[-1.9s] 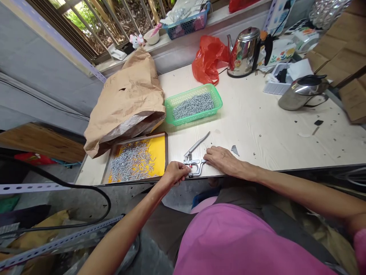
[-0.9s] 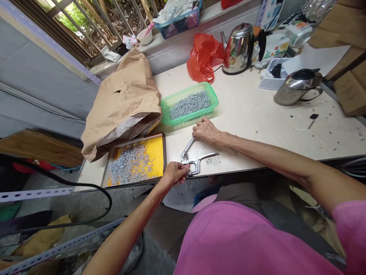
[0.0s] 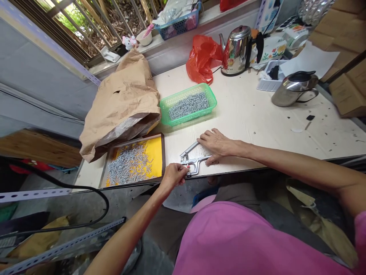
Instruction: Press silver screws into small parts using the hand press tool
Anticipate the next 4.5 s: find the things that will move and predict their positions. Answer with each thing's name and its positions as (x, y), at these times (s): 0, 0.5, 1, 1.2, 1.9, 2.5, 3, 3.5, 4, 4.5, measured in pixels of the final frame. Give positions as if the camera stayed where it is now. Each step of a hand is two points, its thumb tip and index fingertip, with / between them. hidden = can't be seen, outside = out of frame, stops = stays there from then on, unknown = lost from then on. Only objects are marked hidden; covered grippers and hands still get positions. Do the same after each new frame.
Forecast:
silver hand press pliers: (194, 157) (200, 154) (200, 155) (195, 156) (182, 161) (182, 161) (188, 161) (193, 158) stops
small silver screw: hidden hidden hidden hidden hidden hidden (160, 152) (185, 168) stops
left hand: (189, 169)/(187, 175) (200, 159)/(198, 151) (201, 159)/(200, 154) (203, 164)/(206, 158) (211, 190)/(212, 182) (159, 148)/(161, 150) (161, 154)/(163, 156) (188, 168)/(184, 173) (191, 170)/(184, 175) (187, 168)/(184, 174)
right hand: (203, 162)/(201, 145) (206, 159)/(204, 151) (205, 157)/(204, 153) (204, 150)/(205, 148) (176, 173)/(178, 175) (193, 134)/(189, 132) (204, 166)/(204, 165) (207, 163)/(208, 164) (206, 167)/(198, 148) (203, 163)/(197, 150)

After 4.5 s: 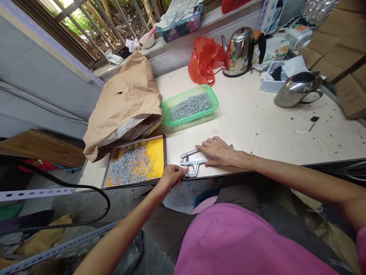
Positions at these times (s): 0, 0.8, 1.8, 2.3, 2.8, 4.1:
silver hand press pliers: (194, 160) (201, 155) (193, 156) stops
small silver screw: hidden hidden hidden hidden (175, 167) (187, 169)
left hand: (188, 169)/(186, 175) (203, 157)/(200, 155) (170, 172)/(172, 171) (151, 163)/(153, 166) (174, 165)/(174, 169) (193, 169)/(187, 175)
right hand: (205, 164)/(198, 151) (206, 155)/(209, 154) (186, 169)/(191, 171) (181, 172)/(181, 171) (175, 113)/(173, 114) (206, 161)/(201, 147)

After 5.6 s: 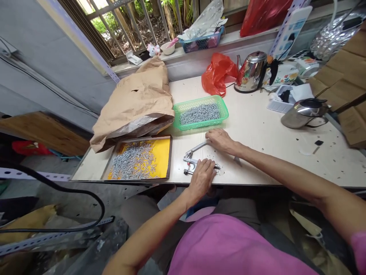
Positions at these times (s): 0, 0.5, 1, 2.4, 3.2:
left hand: (215, 172)/(217, 163) (161, 170)/(163, 170) (154, 160)/(156, 161) (189, 165)/(187, 171) (189, 168)/(188, 171)
right hand: (207, 142)/(206, 141) (183, 167)/(187, 168) (204, 121)/(203, 116) (211, 163)/(207, 164) (207, 165)/(203, 148)

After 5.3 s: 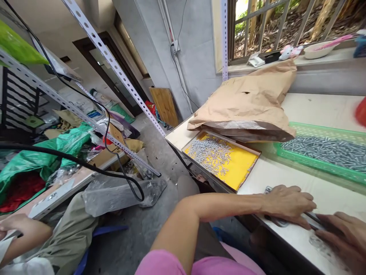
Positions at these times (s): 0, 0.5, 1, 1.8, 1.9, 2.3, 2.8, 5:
silver hand press pliers: (306, 216) (302, 212) (292, 198) (293, 199) (293, 199) (293, 199) (295, 200) hidden
left hand: (315, 227)/(306, 218) (311, 226)/(302, 209) (333, 254)/(333, 231) (326, 254)/(326, 240) (328, 256)/(332, 241) (244, 163)/(244, 164) (227, 155)/(225, 157) unknown

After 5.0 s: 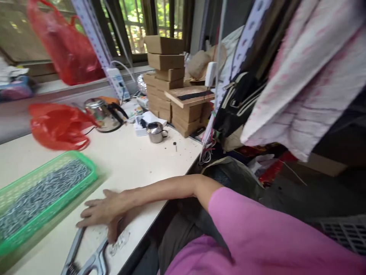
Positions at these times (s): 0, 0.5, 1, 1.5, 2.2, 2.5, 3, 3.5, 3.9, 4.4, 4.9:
silver hand press pliers: hidden (99, 256) (98, 258) (106, 240) (85, 262) outside outside outside (86, 261) (92, 254) (92, 259)
small silver screw: hidden outside (100, 271) (96, 274) outside outside (12, 274) hidden hidden hidden hidden

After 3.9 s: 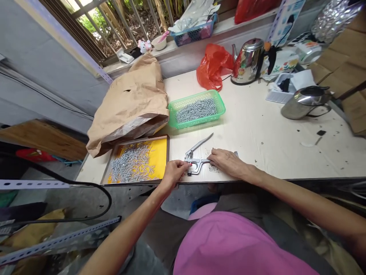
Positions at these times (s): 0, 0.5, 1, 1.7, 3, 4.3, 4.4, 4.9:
silver hand press pliers: (198, 157) (201, 156) (200, 158) (199, 159) (200, 160) (208, 158) (207, 157) (197, 161)
left hand: (191, 164)/(189, 168) (195, 167)/(187, 174) (194, 167)/(189, 174) (191, 168)/(189, 174) (191, 171)/(189, 174) (207, 162)/(205, 159) (207, 160)/(204, 159) (222, 175)/(222, 165)
right hand: (211, 162)/(213, 164) (213, 160)/(212, 163) (211, 165)/(203, 143) (210, 163)/(207, 149) (211, 166)/(205, 150) (211, 160)/(212, 159) (210, 159)/(212, 159) (211, 142)/(212, 141)

